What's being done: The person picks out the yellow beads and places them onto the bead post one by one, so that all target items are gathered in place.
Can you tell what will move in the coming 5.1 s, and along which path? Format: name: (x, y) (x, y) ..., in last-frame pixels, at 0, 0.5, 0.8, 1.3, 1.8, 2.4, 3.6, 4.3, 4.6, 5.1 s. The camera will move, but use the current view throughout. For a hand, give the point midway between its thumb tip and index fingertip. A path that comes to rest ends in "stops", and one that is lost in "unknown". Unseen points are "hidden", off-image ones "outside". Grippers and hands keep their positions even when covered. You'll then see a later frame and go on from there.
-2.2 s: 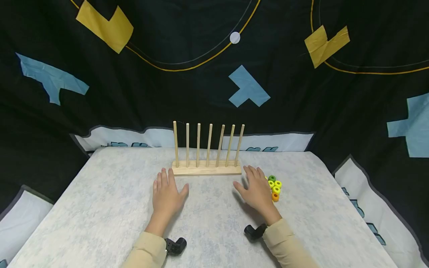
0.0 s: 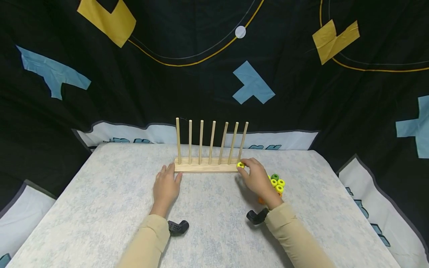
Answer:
yellow bead: (241, 165) (222, 160) (210, 155) (195, 138) (186, 118) (177, 115) (180, 162) stops
right hand: (233, 163) (215, 160) (204, 154) (189, 137) (180, 117) (172, 115) (178, 128) (197, 163) (213, 169) (245, 167)

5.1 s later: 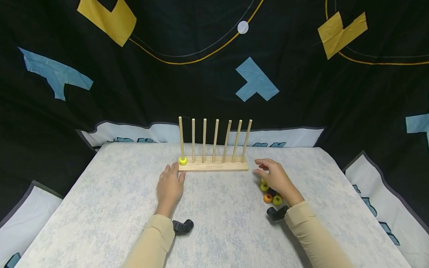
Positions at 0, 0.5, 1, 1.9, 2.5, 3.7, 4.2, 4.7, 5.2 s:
yellow bead: (271, 176) (271, 176) (269, 175) (262, 168) (234, 165) (206, 118) (188, 113) (180, 115) (181, 127)
right hand: (249, 165) (264, 171) (262, 174) (255, 166) (227, 164) (200, 117) (182, 112) (173, 114) (173, 116)

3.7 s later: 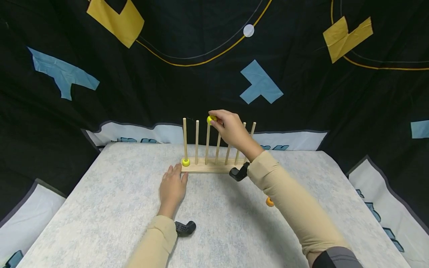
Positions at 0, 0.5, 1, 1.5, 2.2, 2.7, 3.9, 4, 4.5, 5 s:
yellow bead: (210, 119) (193, 115) (184, 116) (185, 128) (186, 158) stops
right hand: (204, 118) (187, 113) (178, 115) (177, 117) (185, 125) (190, 146) (238, 167) (245, 167) (256, 177) (258, 180)

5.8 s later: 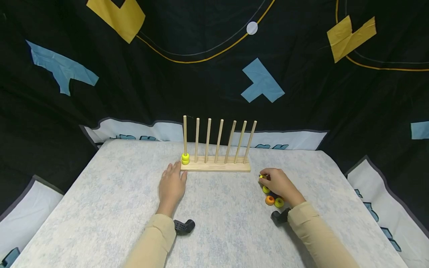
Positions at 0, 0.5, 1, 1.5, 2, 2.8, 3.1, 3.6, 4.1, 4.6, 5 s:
yellow bead: (262, 177) (257, 175) (235, 170) (225, 154) (221, 136) (206, 115) (199, 114) (187, 113) (185, 115) (184, 122) (186, 153)
right hand: (253, 176) (247, 174) (226, 170) (217, 154) (214, 135) (198, 114) (191, 114) (180, 113) stops

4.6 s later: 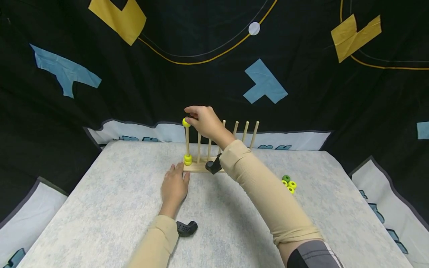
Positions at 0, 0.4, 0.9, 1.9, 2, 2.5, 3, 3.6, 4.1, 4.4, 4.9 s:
yellow bead: (186, 123) (188, 154) stops
yellow bead: hidden hidden hidden (269, 189) (269, 189) (269, 189) (269, 189) (269, 189) (269, 189) (268, 186) (262, 182)
right hand: (181, 116) (181, 115) (186, 125) (208, 169) (213, 171) (243, 170) (261, 176) (260, 186) (261, 187) (260, 185) (254, 181)

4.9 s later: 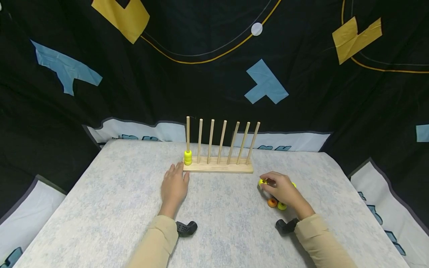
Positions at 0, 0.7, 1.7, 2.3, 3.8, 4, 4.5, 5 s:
yellow bead: (263, 182) (248, 174) (231, 142) (222, 120) (187, 117) (189, 149) stops
right hand: (254, 181) (240, 173) (224, 142) (215, 119) (182, 114) (182, 116) (185, 118) (189, 137)

